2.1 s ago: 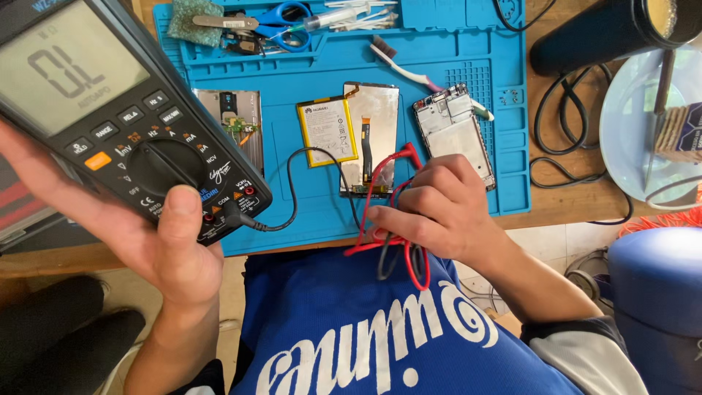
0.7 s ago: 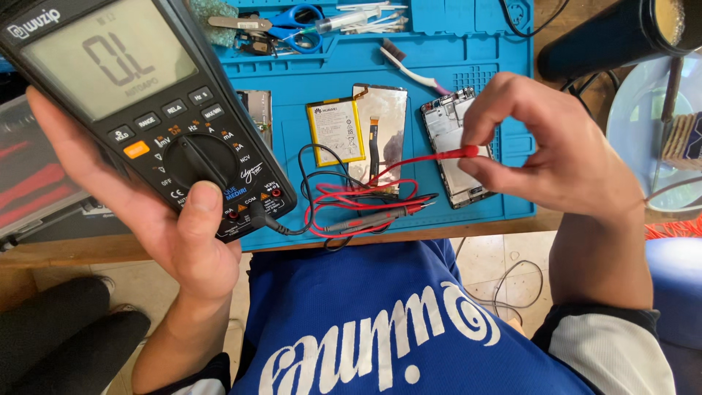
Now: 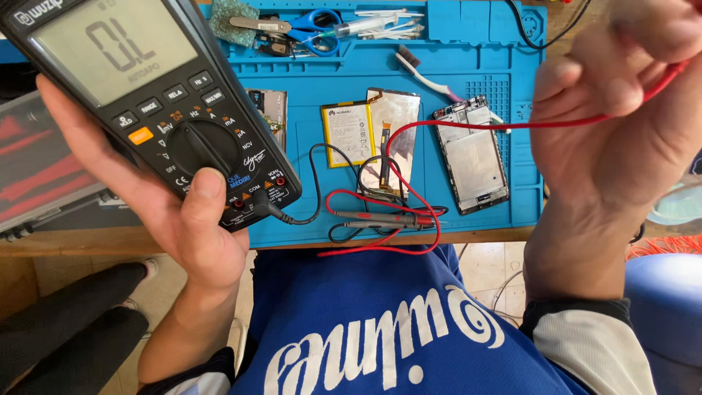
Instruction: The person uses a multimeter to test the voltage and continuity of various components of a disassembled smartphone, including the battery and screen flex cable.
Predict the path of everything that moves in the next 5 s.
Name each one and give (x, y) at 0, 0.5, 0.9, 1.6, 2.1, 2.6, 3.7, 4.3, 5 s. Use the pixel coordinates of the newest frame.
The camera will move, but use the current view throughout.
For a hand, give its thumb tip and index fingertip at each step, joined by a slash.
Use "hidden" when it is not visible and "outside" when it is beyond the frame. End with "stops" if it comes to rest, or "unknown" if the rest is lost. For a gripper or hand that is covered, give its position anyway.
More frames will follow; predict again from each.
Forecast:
black digital multimeter: (162, 101) (205, 104) (220, 105) (212, 103) (222, 113) (241, 122) (268, 145) (144, 113) (140, 111)
red test lead with probe: (384, 219) (379, 220) (368, 222) (371, 221) (354, 218) (351, 226) (374, 224) (380, 211) (381, 207)
left hand: (204, 178)/(42, 89) (245, 178)/(87, 96) (252, 180)/(113, 98) (247, 176)/(110, 98) (258, 185)/(118, 107) (285, 196)/(142, 122) (306, 216)/(168, 131) (227, 185)/(42, 105) (215, 172)/(42, 121)
right hand: (689, 83)/(655, 71) (460, 150)/(407, 107) (391, 165)/(369, 139) (367, 177)/(376, 167) (356, 206)/(366, 199) (353, 221)/(347, 161) (354, 241)/(346, 179) (438, 201)/(461, 212) (415, 232)/(426, 202)

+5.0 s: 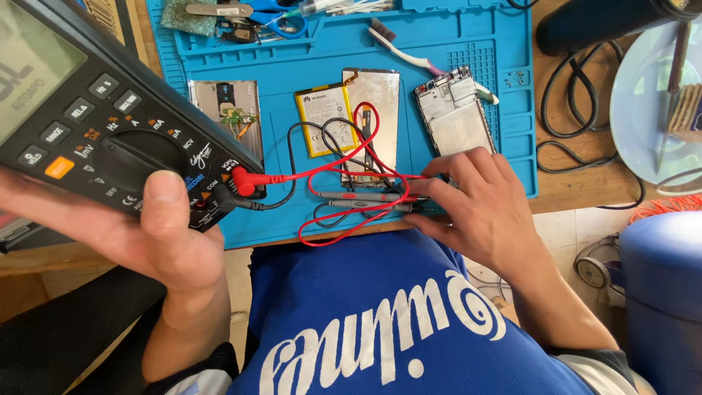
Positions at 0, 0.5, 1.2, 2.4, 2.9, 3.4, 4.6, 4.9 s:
black digital multimeter: (82, 123) (28, 124) (39, 142) outside (203, 104) (331, 162) (303, 170) (303, 170)
red test lead with probe: (367, 197) (358, 191) (466, 173) (601, 215) (593, 207) (580, 194) (418, 215) (420, 238)
black test lead with probe: (367, 205) (360, 207) (380, 191) (584, 263) (614, 241) (679, 195) (422, 237) (411, 270)
left hand: (158, 185)/outside (116, 197)/outside (61, 193)/outside (34, 200)/outside (244, 169)/(80, 80) (340, 213)/(260, 116) (299, 238)/(284, 168) (435, 286)/(435, 212)
right hand: (403, 220)/(412, 189) (397, 213)/(410, 194) (533, 187)/(534, 177) outside/(691, 265) unknown

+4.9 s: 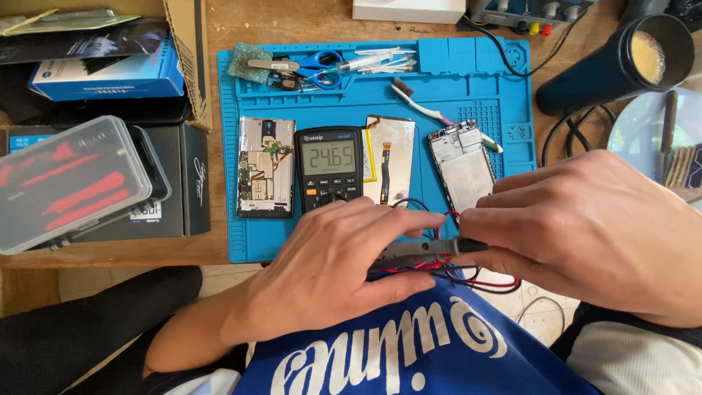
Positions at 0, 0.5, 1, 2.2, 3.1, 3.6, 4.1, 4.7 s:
red test lead with probe: (422, 249) (333, 185) (293, 149) (408, 161) (393, 162) (389, 161) (383, 158) (384, 164)
black test lead with probe: (411, 261) (308, 169) (254, 124) (314, 183) (314, 190) (312, 191) (308, 196) (310, 196)
left hand: (432, 284)/(436, 225) (344, 210)/(372, 236) (291, 173)/(360, 169) (309, 215)/(337, 228) (310, 213)/(335, 234) (310, 213)/(333, 235) (305, 218)/(327, 239) (308, 217)/(328, 239)
right hand: (463, 269)/(491, 243) (453, 223)/(435, 190) (316, 229)/(315, 196) (426, 169)/(416, 186) (414, 166)/(414, 186) (409, 166)/(410, 187) (409, 167)/(415, 188) (403, 167)/(412, 188)

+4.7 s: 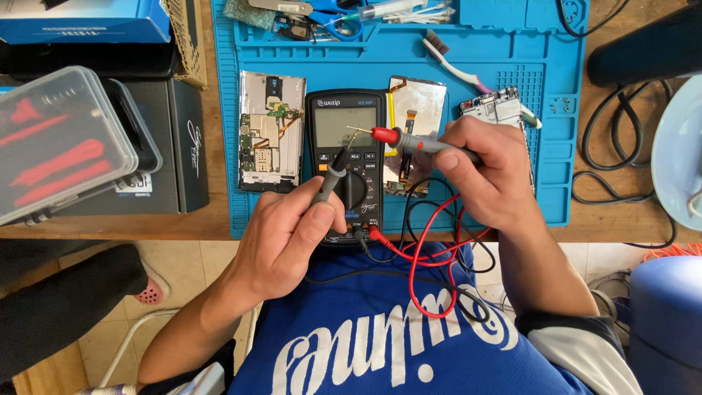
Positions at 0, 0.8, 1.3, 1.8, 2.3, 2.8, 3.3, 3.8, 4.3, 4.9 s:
red test lead with probe: (417, 143) (414, 143) (413, 142) (447, 120) (467, 146) (514, 122) (519, 121) (514, 124) (427, 177) (439, 154)
black test lead with probe: (330, 181) (331, 180) (330, 181) (326, 174) (395, 161) (464, 97) (477, 93) (478, 96) (366, 166) (386, 188)
left hand: (329, 208)/(349, 230) (328, 206)/(350, 229) (330, 207)/(350, 229) (322, 202)/(362, 196) (406, 185)/(426, 165) (341, 218)/(309, 160) (342, 210)/(324, 169) (340, 205)/(326, 172) (384, 196)/(392, 176) (389, 227)/(370, 234)
right hand: (442, 149)/(447, 172) (434, 148)/(440, 171) (429, 149)/(430, 173) (462, 147)/(437, 154) (414, 192)/(448, 185) (448, 152)/(482, 158) (451, 142)/(485, 153) (452, 147)/(483, 156) (417, 198)/(411, 201) (440, 157)/(429, 169)

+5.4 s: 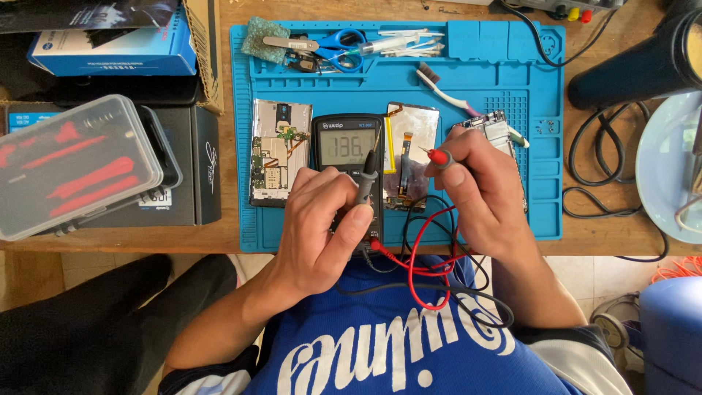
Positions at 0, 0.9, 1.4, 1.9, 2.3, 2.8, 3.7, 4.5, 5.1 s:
black digital multimeter: (349, 170) (349, 170) (349, 170) (366, 177) (365, 171) (263, 96) (151, 112) (427, 83) (483, 123)
red test lead with probe: (448, 163) (436, 191) (529, 164) (601, 174) (574, 184) (505, 222) (651, 198) (535, 186) (614, 135)
black test lead with probe: (366, 183) (416, 179) (524, 153) (599, 135) (571, 153) (479, 214) (644, 167) (515, 136) (580, 100)
left hand: (370, 212)/(361, 227) (420, 200)/(426, 177) (380, 203)/(359, 130) (394, 200)/(359, 95) (387, 194)/(375, 92) (322, 162)/(124, 1) (155, 169)/outside (427, 115)/outside (419, 162)/outside
right hand: (451, 167)/(428, 178) (402, 212)/(424, 203) (481, 190)/(493, 182) (560, 172)/(554, 185) (536, 183)/(534, 205) (476, 241)/(456, 252) (577, 223)/(585, 202) (471, 189)/(476, 114) (577, 160)/(525, 141)

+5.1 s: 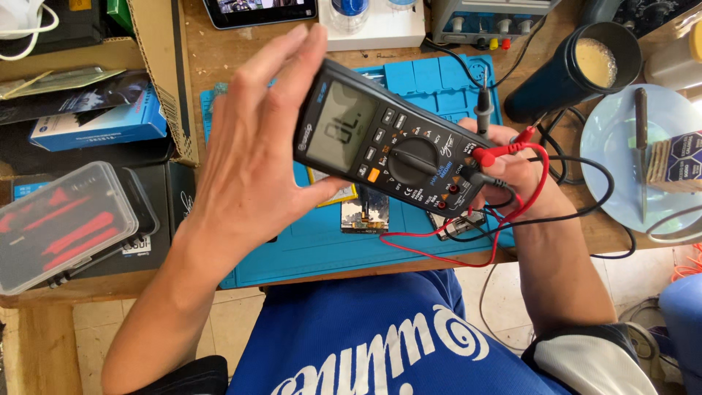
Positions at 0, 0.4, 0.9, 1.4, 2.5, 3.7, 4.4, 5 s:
black digital multimeter: (389, 145) (399, 139) (352, 63) (398, 68) (380, 70) stops
red test lead with probe: (518, 140) (535, 126) (603, 197) (648, 257) (567, 225) (422, 193) (403, 219) (404, 191)
black test lead with probe: (484, 115) (493, 103) (602, 149) (619, 231) (545, 174) (392, 163) (373, 201) (315, 229)
left hand: (353, 184)/(316, 47) (372, 172)/(415, 76) (344, 120)/(350, 8) (390, 117)/(395, 28) (370, 131)/(371, 65) (418, 257)/(383, 225) (404, 249)/(405, 238) (374, 220)/(378, 229)
right hand: (486, 166)/(454, 155) (503, 126)/(468, 127) (581, 172)/(567, 168) (603, 257)/(583, 235) (525, 229)/(557, 169) (402, 207)/(391, 168) (397, 253)/(399, 153) (373, 215)/(345, 178)

